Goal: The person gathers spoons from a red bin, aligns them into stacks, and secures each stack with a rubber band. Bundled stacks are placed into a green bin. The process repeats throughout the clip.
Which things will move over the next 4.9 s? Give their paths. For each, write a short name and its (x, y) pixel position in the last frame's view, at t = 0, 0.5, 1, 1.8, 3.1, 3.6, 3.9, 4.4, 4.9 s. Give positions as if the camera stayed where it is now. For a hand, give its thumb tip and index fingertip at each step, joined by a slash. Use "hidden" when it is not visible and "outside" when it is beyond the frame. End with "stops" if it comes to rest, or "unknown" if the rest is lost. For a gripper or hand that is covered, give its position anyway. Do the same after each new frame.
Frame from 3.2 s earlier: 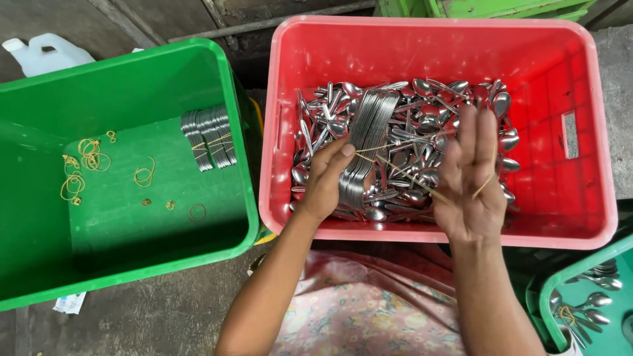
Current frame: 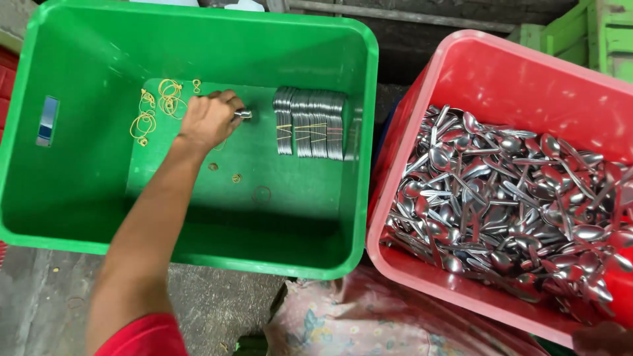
rubber-banded stack of spoons: (237, 115) (246, 120) (258, 114) (289, 113) stops
left hand: (237, 118)/(236, 109) (226, 151)/(226, 122) (263, 133)/(251, 129) (448, 159)/(456, 149) (626, 185)/(600, 212) (485, 182)/(468, 170) (483, 168)/(472, 153) (494, 163)/(482, 149) (497, 157)/(483, 145)
right hand: (609, 334)/(590, 335) (518, 293)/(523, 282) (521, 291)/(521, 285) (574, 226)/(574, 214) outside (632, 187)/outside (544, 175)/(559, 168) (583, 160)/(583, 155) (552, 149)/(562, 144)

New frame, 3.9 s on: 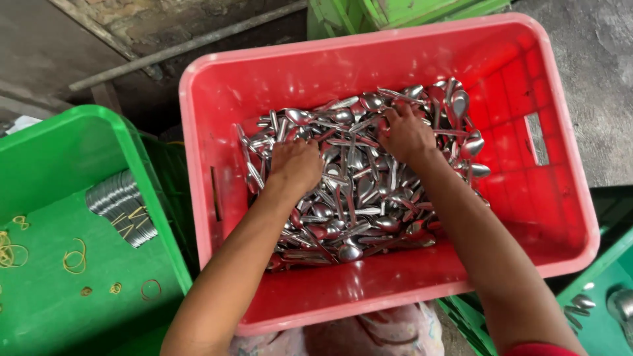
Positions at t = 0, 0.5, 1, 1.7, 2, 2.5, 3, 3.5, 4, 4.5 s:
large bunch of steel spoons: hidden hidden hidden hidden hidden hidden hidden hidden (333, 225) (370, 218)
small handful of steel spoons: hidden hidden hidden hidden hidden hidden hidden hidden (318, 149) (284, 177)
left hand: (320, 164)/(310, 152) (322, 158)/(312, 146) (317, 154)/(308, 144) (310, 149)/(302, 143) (304, 146)/(297, 139) (309, 147)/(301, 142) (312, 148)/(304, 139) (322, 143)/(315, 146) (333, 138)/(361, 145) (288, 149)/(315, 147)
right hand: (381, 135)/(391, 121) (404, 105)/(403, 100) (380, 106)/(387, 96) (372, 105)/(378, 102) (369, 123)/(381, 105) (399, 121)/(398, 103) (382, 107)/(388, 102) (409, 95)/(416, 87) (331, 249)/(336, 245) (361, 222)/(342, 190)

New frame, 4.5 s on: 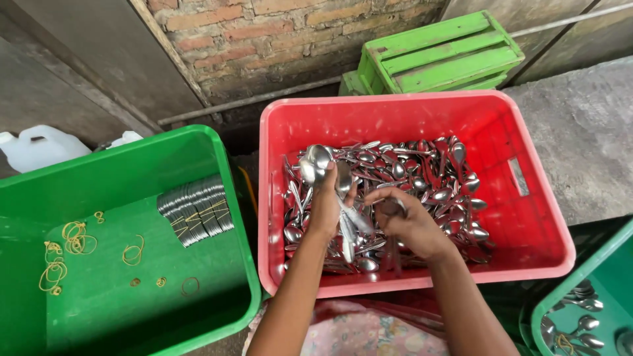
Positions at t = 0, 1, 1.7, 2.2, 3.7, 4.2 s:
large bunch of steel spoons: (393, 222) (410, 190) (414, 189) (418, 188) (409, 191) (425, 197)
small handful of steel spoons: (329, 183) (366, 203) (368, 192) (357, 182) (357, 179) hidden
left hand: (337, 160)/(353, 165) (373, 194)/(380, 200) (376, 184)/(376, 188) (365, 176)/(365, 174) (359, 179)/(372, 188) (396, 177)/(404, 189)
right hand: (385, 226)/(371, 199) (401, 171)/(399, 162) (414, 170)/(415, 160) (426, 166)/(426, 160) (430, 163)/(430, 158) (443, 170)/(447, 164)

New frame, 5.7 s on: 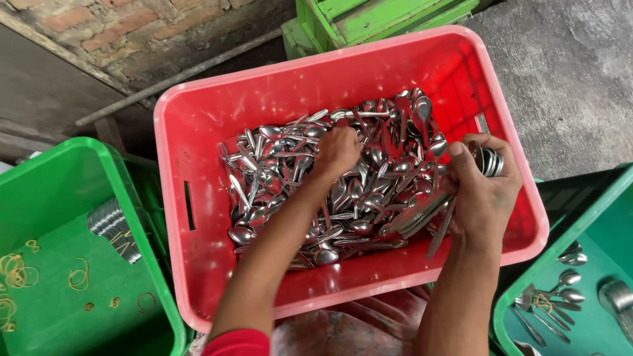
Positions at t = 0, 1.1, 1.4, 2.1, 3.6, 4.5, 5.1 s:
large bunch of steel spoons: (450, 193) (465, 189) (458, 194) (363, 203) (364, 187) (386, 199) (369, 202)
left hand: (359, 148)/(352, 149) (378, 147)/(374, 155) (332, 157)/(326, 162) (323, 227)/(322, 224) (348, 244)/(342, 231) (303, 213)/(313, 210) (312, 216)/(330, 223)
right hand: (455, 147)/(473, 141) (504, 170)/(525, 144) (489, 165)/(502, 140) (369, 146)/(371, 141) (343, 175)/(363, 162) (397, 164)/(409, 148) (377, 169)/(387, 152)

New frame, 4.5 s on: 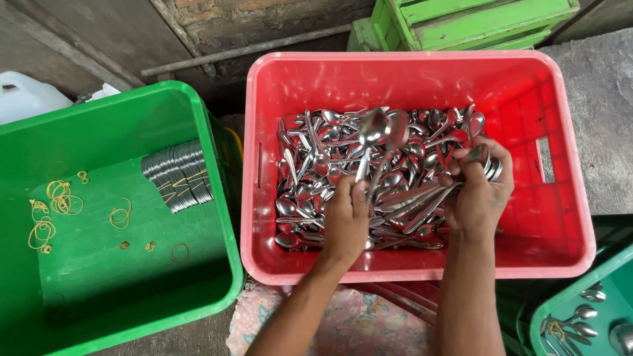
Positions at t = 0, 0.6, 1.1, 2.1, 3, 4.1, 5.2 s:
large bunch of steel spoons: (445, 188) (432, 186) (443, 194) (446, 186) (435, 183) (404, 173) (454, 169)
left hand: (365, 186)/(371, 187) (375, 190)/(386, 200) (401, 205)/(401, 211) (443, 125)/(447, 139) (430, 117)/(433, 125) (385, 109)/(378, 123) (343, 143)/(334, 135)
right hand: (464, 156)/(480, 143) (451, 156)/(461, 142) (462, 160)/(477, 157) (473, 165)/(487, 154) (442, 163)/(458, 150) (403, 154)/(430, 135) (491, 155)/(514, 140)

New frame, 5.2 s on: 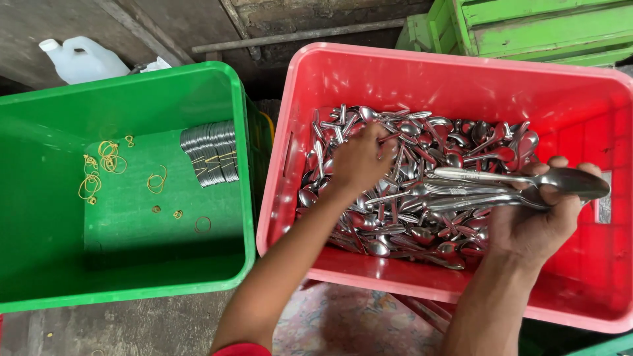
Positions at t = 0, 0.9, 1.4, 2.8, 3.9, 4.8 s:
large bunch of steel spoons: (504, 191) (458, 214) (467, 220) (458, 203) (466, 209) (468, 205)
left hand: (384, 143)/(375, 132) (440, 172)/(440, 172) (338, 158)/(338, 138) (381, 121)/(378, 127) (361, 141)/(367, 138) (361, 151)/(348, 159)
right hand: (553, 183)/(585, 171) (465, 191)/(474, 165) (514, 199)/(527, 176) (476, 173)/(486, 160) (484, 178)/(495, 156) (496, 178)/(507, 153)

